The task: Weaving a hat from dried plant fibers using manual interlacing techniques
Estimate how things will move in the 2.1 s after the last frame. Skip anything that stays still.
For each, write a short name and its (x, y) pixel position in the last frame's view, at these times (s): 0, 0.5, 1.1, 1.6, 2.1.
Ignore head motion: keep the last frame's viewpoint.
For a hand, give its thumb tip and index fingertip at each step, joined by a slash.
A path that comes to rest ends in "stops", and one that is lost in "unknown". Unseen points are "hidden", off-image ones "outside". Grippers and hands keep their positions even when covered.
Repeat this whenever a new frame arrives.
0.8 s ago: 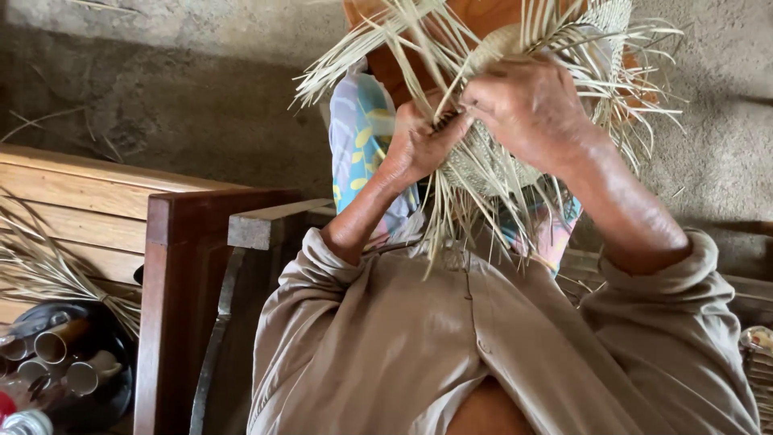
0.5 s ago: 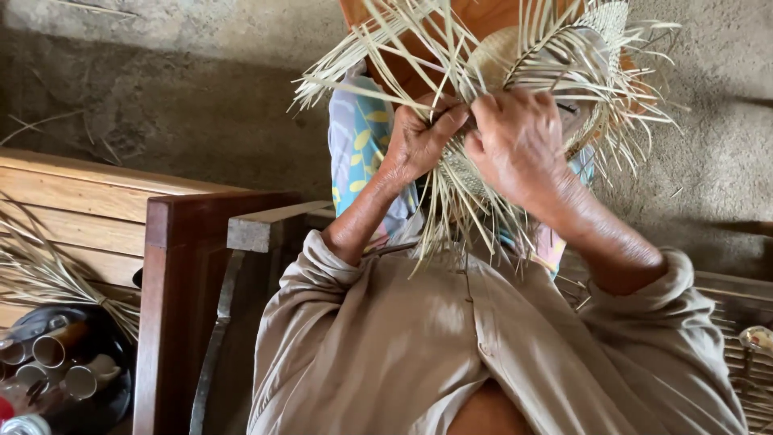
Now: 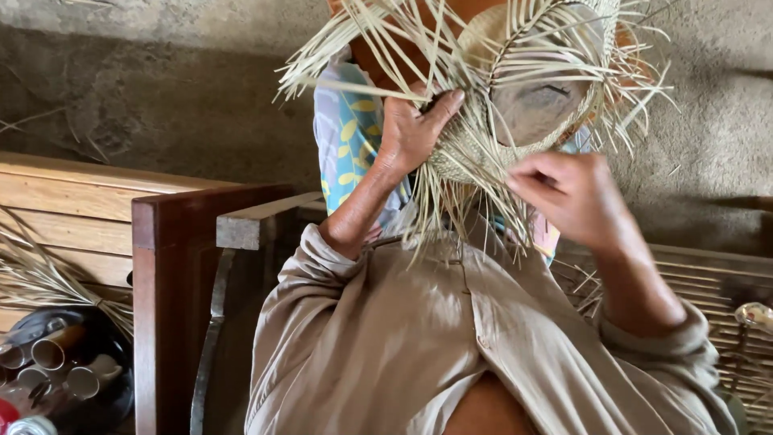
partly woven straw hat: (522, 82) (524, 80) (519, 78) (512, 81) (504, 86)
left hand: (464, 89)/(460, 101) (461, 94)/(456, 94) (469, 110)/(458, 100) (424, 79)/(435, 90) (417, 135)/(415, 137)
right hand: (507, 181)/(503, 182) (549, 270)/(541, 256) (614, 107)/(604, 127) (459, 190)/(449, 195) (424, 139)/(415, 123)

